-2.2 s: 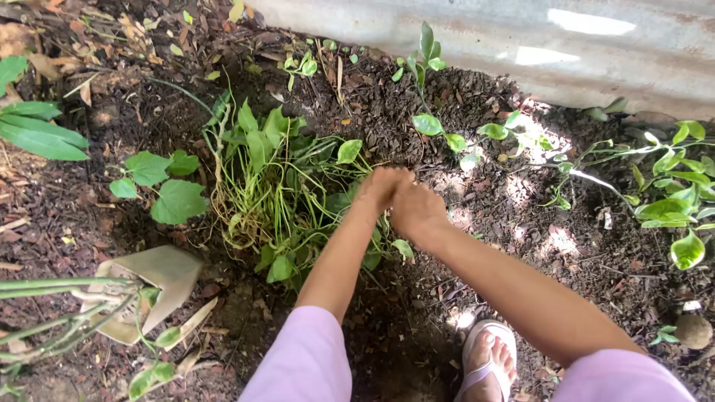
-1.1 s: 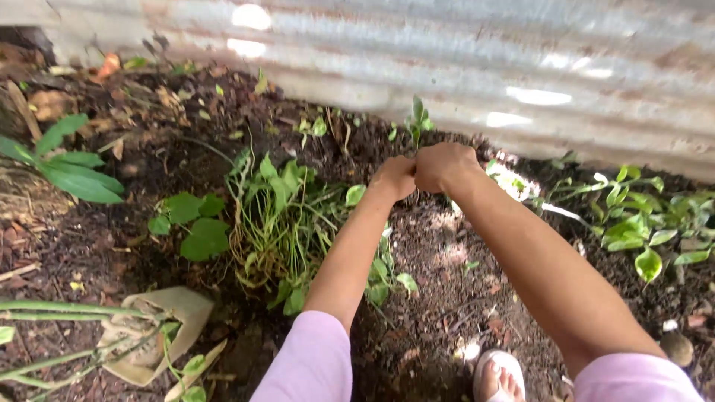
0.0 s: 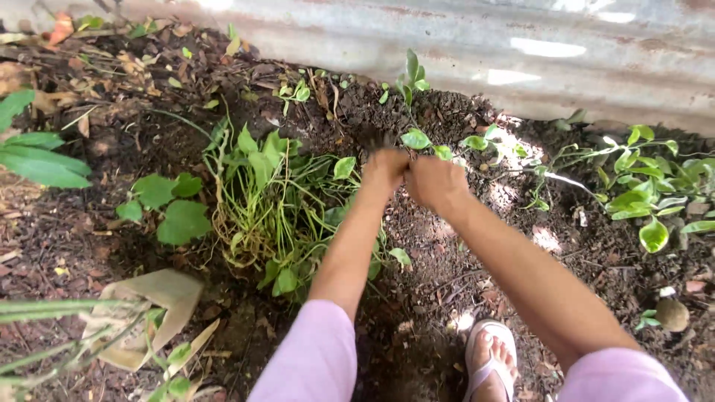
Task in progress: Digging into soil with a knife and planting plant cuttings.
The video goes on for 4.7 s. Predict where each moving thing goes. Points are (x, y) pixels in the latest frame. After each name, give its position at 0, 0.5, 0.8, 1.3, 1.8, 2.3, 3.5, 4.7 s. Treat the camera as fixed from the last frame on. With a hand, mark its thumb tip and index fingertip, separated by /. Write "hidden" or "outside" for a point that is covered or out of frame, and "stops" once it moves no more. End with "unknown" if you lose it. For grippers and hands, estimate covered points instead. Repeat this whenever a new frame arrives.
knife with a dark wrapped handle: (380, 147) hidden hidden hidden (376, 116) hidden (382, 167) (291, 147)
left hand: (397, 168)/(403, 168) (409, 162)/(405, 165) (406, 179)/(402, 184) (403, 183)/(403, 175) (395, 131)/(396, 132) (395, 165)/(399, 166) (385, 187)/(389, 169) (283, 165)/(287, 166)
right hand: (410, 173)/(422, 183) (410, 165)/(419, 161) (408, 181)/(414, 182) (407, 191)/(414, 180) (405, 142)/(414, 143) (406, 157)/(414, 153) (414, 209)/(407, 185) (316, 172)/(323, 152)

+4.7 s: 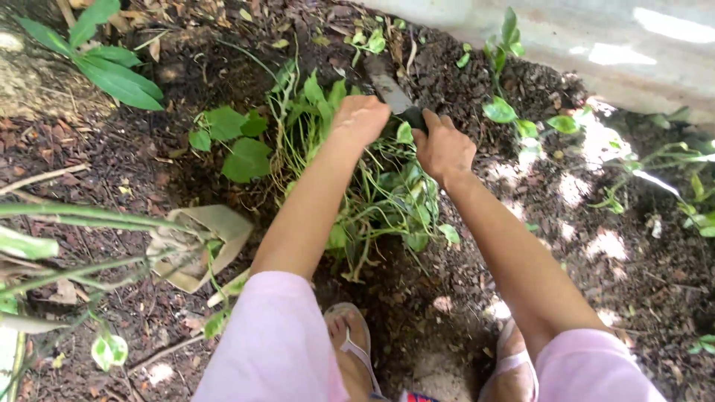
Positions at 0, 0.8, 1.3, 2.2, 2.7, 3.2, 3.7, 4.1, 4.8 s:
knife with a dark wrapped handle: (397, 98) (364, 70) (332, 85) stops
small plant cutting with narrow leaves: hidden hidden hidden hidden hidden (289, 74) (338, 83) (447, 62) (485, 111)
left hand: (373, 117)/(376, 120) (361, 83)/(371, 75) (376, 102)/(384, 98) (329, 161)/(331, 160) (315, 172)/(315, 169) (257, 117)/(256, 114) (332, 126)/(324, 114) (440, 107)/(429, 98) (474, 135)/(470, 113)
right hand: (415, 133)/(427, 110) (402, 90)/(398, 83) (384, 118)/(384, 111) (358, 153)/(346, 147) (338, 118)/(320, 108) (333, 90)/(315, 81) (336, 78)/(341, 84) (439, 90)/(446, 91) (482, 130)/(480, 127)

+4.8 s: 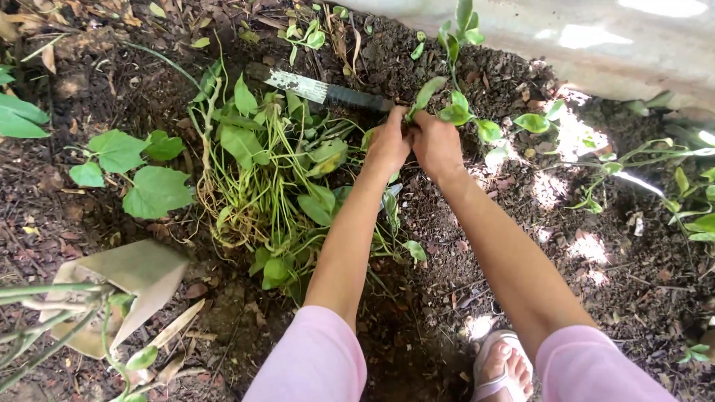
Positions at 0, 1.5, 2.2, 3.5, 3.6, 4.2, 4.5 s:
knife with a dark wrapped handle: (325, 93) (325, 93) (325, 93) (330, 76) (332, 74) (319, 80) (319, 80)
left hand: (410, 134)/(404, 111) (417, 125)/(416, 120) (403, 162)/(409, 111) (380, 134)/(388, 108) (379, 127)/(388, 91) (394, 151)/(404, 137) (385, 160)/(399, 134)
right hand: (415, 129)/(413, 126) (413, 181)/(435, 129) (431, 137)/(413, 107) (403, 169)/(396, 157) (411, 170)/(403, 153) (428, 157)/(425, 136) (433, 161)/(430, 135)

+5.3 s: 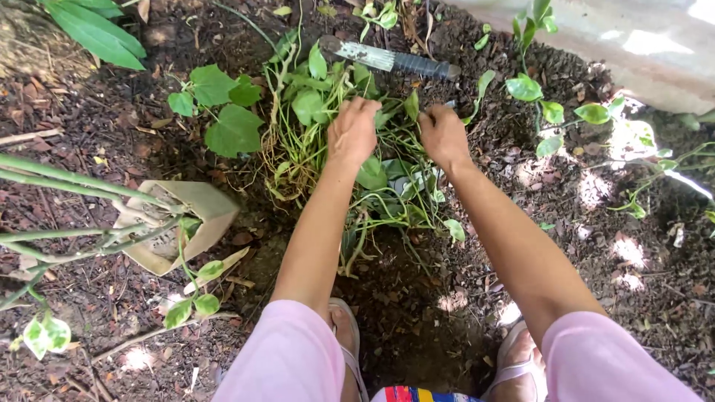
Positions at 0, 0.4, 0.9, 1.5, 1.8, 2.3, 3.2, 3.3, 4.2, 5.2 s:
long variegated vine cutting: hidden (410, 99) (431, 13) outside outside outside outside outside outside outside
left hand: (365, 123)/(379, 106) (378, 124)/(379, 90) outside outside outside outside outside outside outside outside
right hand: (422, 114)/(427, 117) (431, 112)/(422, 102) outside outside outside outside (499, 27)/outside (488, 21)/(484, 2) (417, 75)/(420, 80) (419, 78)/(412, 85)

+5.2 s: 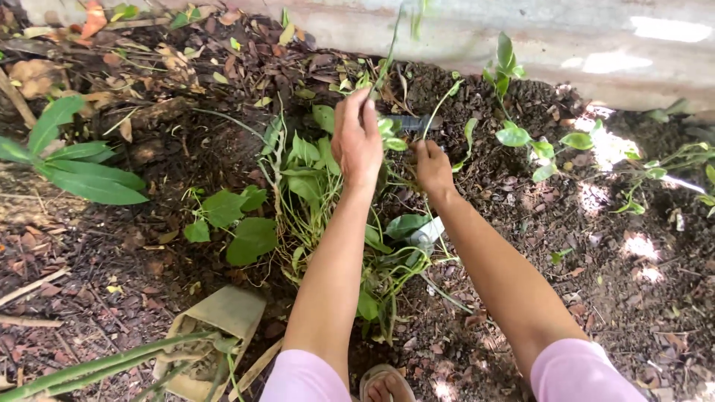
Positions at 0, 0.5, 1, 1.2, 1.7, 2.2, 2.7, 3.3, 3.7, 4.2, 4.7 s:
knife with a dark wrapped handle: (397, 123) (397, 123) (397, 123) (398, 100) (425, 113) (451, 131) (475, 148) (516, 154) (508, 146) (499, 138) (491, 130)
long variegated vine cutting: (382, 76) (380, 79) (401, 52) (403, 47) (404, 57) (428, 82) (430, 89) (447, 90) (454, 103) (438, 90) (444, 78)
left hand: (370, 104)/(367, 91) (363, 113)/(362, 98) (382, 87)/(379, 74) (379, 89)/(377, 75) (378, 96)/(373, 80) (409, 103)/(406, 91) (413, 130)/(412, 122) (424, 128)/(425, 113) (426, 135)/(433, 126) (418, 138)/(418, 121) (427, 109)/(435, 92)
right hand: (418, 145)/(411, 149) (360, 184)/(350, 197) (423, 126)/(420, 110) (431, 121)/(421, 97) (433, 135)/(435, 117) (485, 129)/(491, 136) (473, 173)/(471, 172) (504, 159)/(504, 152) (500, 159)/(501, 159) (485, 180)/(476, 162) (491, 133)/(500, 131)

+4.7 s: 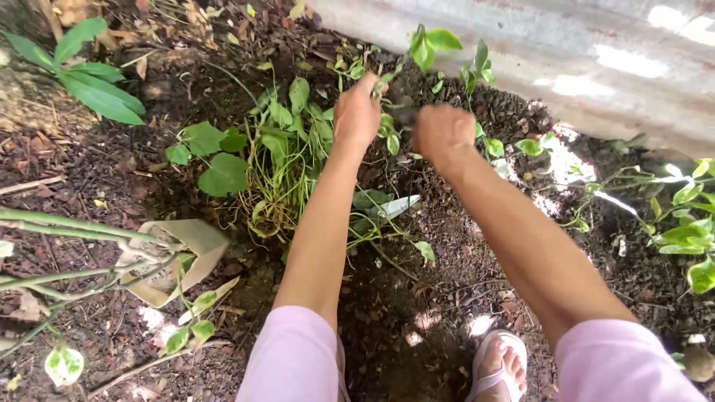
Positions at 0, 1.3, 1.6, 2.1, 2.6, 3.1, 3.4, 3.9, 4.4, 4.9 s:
knife with a dark wrapped handle: (406, 116) (389, 152) (388, 151) (385, 129) (382, 107) (382, 120) (381, 126) (381, 137) (380, 142) (392, 85)
long variegated vine cutting: (391, 76) (389, 106) (375, 100) (371, 87) (364, 82) (375, 93) (359, 85) (369, 96) (382, 110) (372, 79)
left hand: (374, 99)/(382, 86) (362, 127)/(368, 112) (355, 123)/(362, 109) (358, 111)/(361, 96) (352, 111)/(355, 101) (353, 114)/(360, 97) (342, 117)/(344, 99) (350, 118)/(350, 111) (358, 124)/(359, 116) (351, 100)/(350, 84)
right hand: (422, 130)/(432, 131) (399, 173)/(399, 166) (404, 172)/(402, 159) (388, 111)/(392, 108) (409, 94)/(414, 82) (377, 125)/(380, 126) (362, 114)/(372, 115) (389, 156)/(394, 152) (387, 161)/(389, 150) (400, 94)/(399, 79)

